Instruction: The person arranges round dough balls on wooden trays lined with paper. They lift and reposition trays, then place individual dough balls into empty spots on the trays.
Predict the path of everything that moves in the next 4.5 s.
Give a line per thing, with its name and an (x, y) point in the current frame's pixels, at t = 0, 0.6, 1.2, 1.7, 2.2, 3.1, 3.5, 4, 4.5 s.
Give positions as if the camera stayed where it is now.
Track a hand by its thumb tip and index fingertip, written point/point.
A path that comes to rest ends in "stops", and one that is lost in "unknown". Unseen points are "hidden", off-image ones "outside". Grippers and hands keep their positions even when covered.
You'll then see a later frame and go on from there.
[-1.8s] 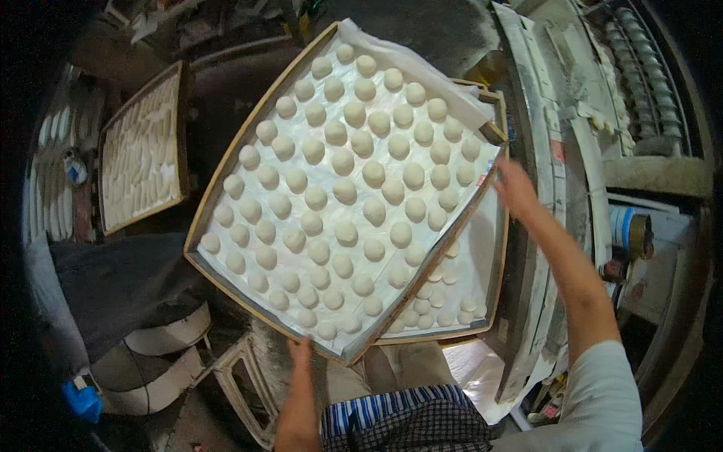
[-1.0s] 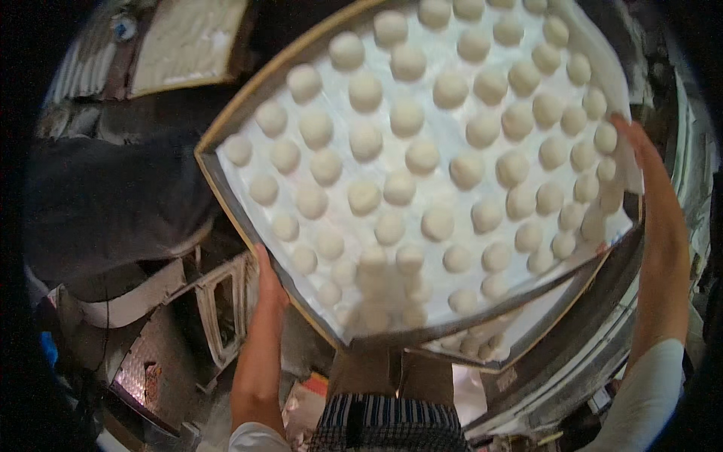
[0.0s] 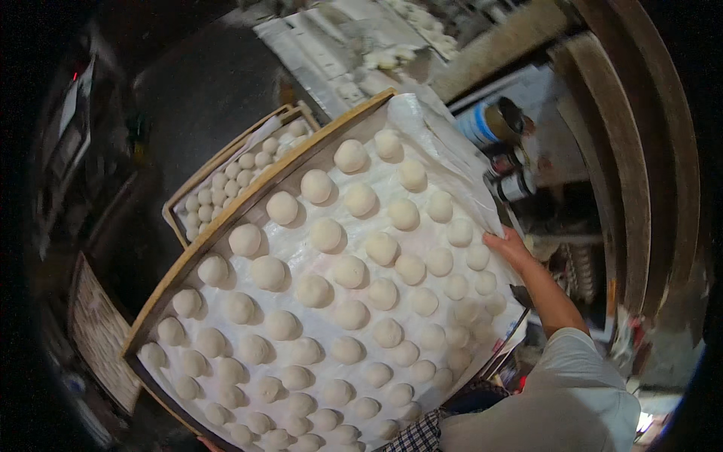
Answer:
wooden tray of evenly spaced dough balls: (328, 294) (364, 353) (479, 389) (518, 407) (493, 388) (488, 373) (518, 362) (515, 371) (455, 382)
left hand: (193, 412)/(204, 401) (143, 346)/(156, 334) (364, 350)/(354, 331) (458, 350)/(445, 347) (432, 325)/(415, 317) (423, 310)/(407, 306) (398, 374)/(381, 366) (382, 406)/(381, 406) (424, 419)/(413, 420)
right hand: (486, 238)/(486, 230) (499, 360)/(504, 349) (509, 432)/(508, 429) outside (477, 445)/(475, 445) (502, 419)/(497, 420) (504, 419)/(499, 420) (503, 417)/(495, 419) (508, 421)/(503, 421)

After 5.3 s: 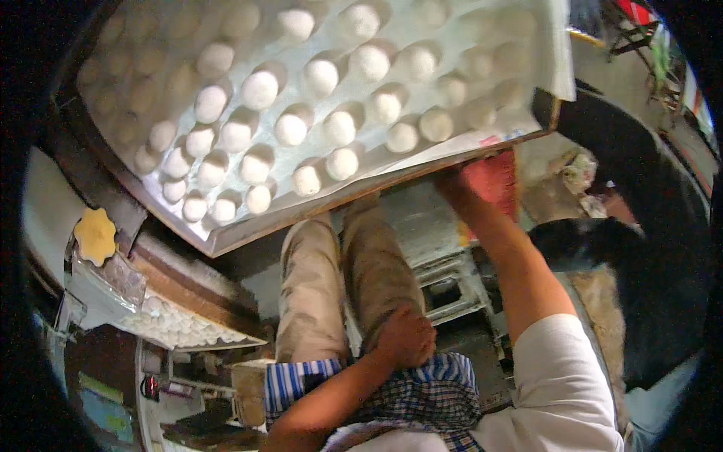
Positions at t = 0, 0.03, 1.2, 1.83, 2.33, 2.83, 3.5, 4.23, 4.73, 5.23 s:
wooden tray of evenly spaced dough balls: (316, 85) (320, 84) (262, 164) stops
round dough ball: (147, 291) (147, 291) (147, 291) (147, 291) (147, 291) (147, 291) (148, 291) (189, 310) (227, 194) (231, 205)
left hand: (427, 342)/(431, 332) (428, 341)/(432, 331) (344, 369)/(336, 364) (226, 337)/(233, 324) (223, 328)/(226, 315) (217, 328)/(218, 314) (212, 328)/(213, 323) (209, 324)/(211, 317) (210, 320)/(214, 316) (216, 324)/(218, 320)
right hand: (435, 186)/(437, 184) (437, 186)/(438, 184) (445, 260)/(448, 245) (300, 241)/(299, 231) (355, 196)/(356, 188) (330, 205)/(332, 197) (144, 289)/(132, 280) (188, 313)/(165, 289) (237, 191)/(219, 188) (182, 246)/(170, 241)

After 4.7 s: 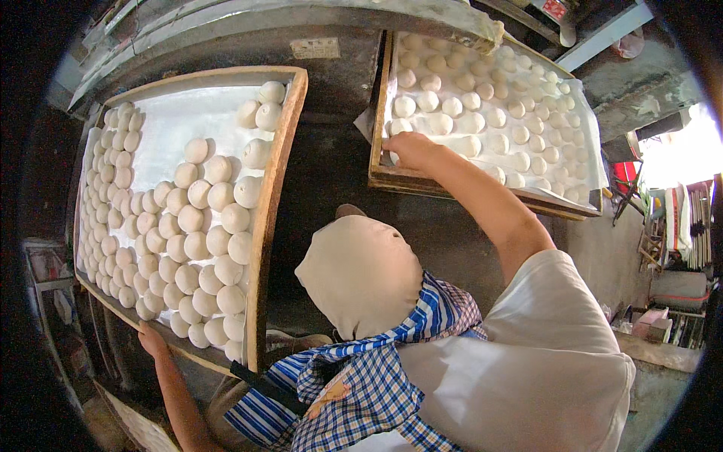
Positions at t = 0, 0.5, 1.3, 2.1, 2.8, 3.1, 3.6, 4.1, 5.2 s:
round dough ball: (197, 150) (197, 150) (455, 70) (443, 141) (449, 134) stops
round dough ball: (186, 174) (186, 174) (186, 174) (186, 174) (186, 174) (186, 174) (193, 149) (281, 86) (524, 149)
left hand: (142, 315)/(146, 322) (146, 322)/(150, 327) (144, 318)/(151, 321) (142, 317)/(148, 326) (143, 324)/(147, 331) (150, 320)/(150, 326) (154, 324)/(157, 328) (152, 318)/(158, 319) (140, 315)/(148, 323)
right hand: (399, 161)/(386, 148) (347, 119)/(345, 105) (468, 75)/(457, 55) (444, 150)/(444, 133) (446, 134)/(445, 117) (451, 141)/(455, 126) (210, 146)/(197, 129) (313, 62)/(280, 75) (516, 146)/(519, 137)

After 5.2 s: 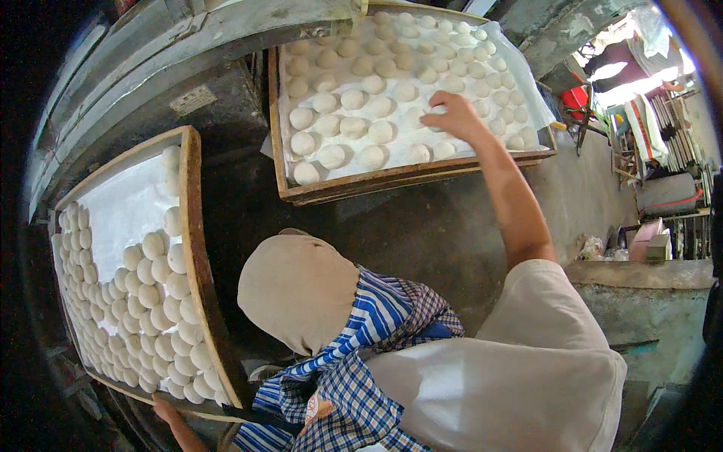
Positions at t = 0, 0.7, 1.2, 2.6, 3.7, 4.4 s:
round dough ball: (436, 115) (403, 135) (408, 133) (407, 123) (406, 98) (384, 105)
right hand: (425, 115)/(428, 104) (409, 113)/(408, 98) (403, 139)/(398, 123) (399, 105)/(396, 94) (419, 87)/(406, 91) (398, 101)/(390, 91)

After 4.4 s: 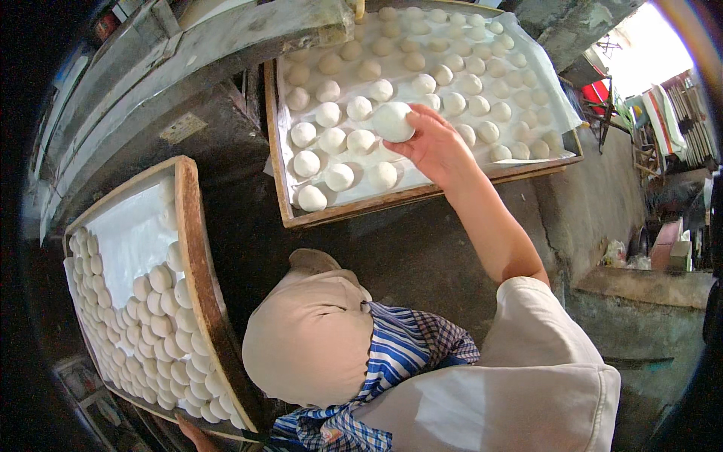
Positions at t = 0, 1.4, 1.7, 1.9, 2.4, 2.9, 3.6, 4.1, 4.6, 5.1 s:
round dough ball: (394, 121) (401, 71) hidden hidden hidden hidden hidden hidden hidden hidden
round dough ball: (160, 278) (160, 278) (160, 278) (160, 278) (160, 282) (130, 282) (321, 222) (415, 145) (420, 151) (420, 151)
left hand: (176, 411)/(176, 404) (184, 416)/(191, 407) (184, 399)/(191, 394) (185, 414)/(192, 418) (176, 410)/(183, 412) (175, 401)/(180, 401) (174, 403)/(183, 402) (168, 410)/(177, 409) (173, 407)/(182, 403) (174, 409)/(178, 405)
right hand: (409, 117)/(400, 103) (399, 75)/(391, 62) (392, 72)/(387, 56) (365, 68)/(367, 54) (171, 268)/(154, 270) (135, 234)/(133, 261) (338, 189)/(320, 188) (421, 155)/(412, 131) (416, 126)/(426, 110) (439, 172)/(443, 159)

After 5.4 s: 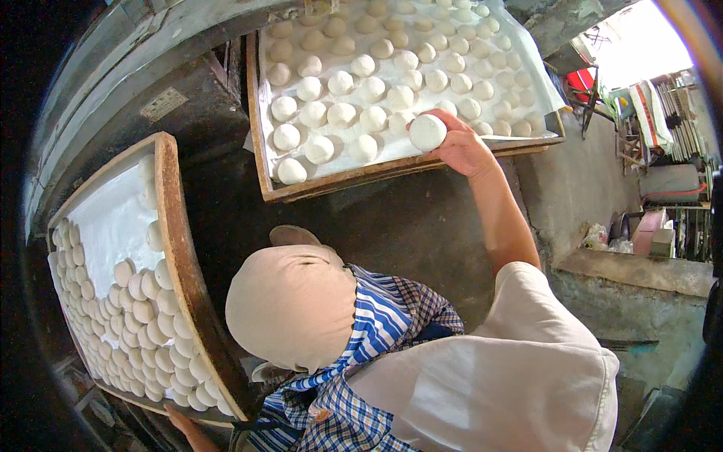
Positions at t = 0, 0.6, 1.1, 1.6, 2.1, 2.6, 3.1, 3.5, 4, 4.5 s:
round dough ball: (427, 132) (424, 134) (432, 105) (426, 112) (420, 118) (420, 118) (420, 118) (420, 118) (420, 118) hidden
right hand: (444, 140)/(423, 117) (446, 136)/(421, 112) (416, 105)/(422, 98) (403, 125)/(408, 107) (361, 155)/(367, 138) (341, 115)/(342, 96) (321, 160)/(310, 133) (333, 152)/(302, 134) (327, 149)/(317, 131) (179, 189)/(166, 177)

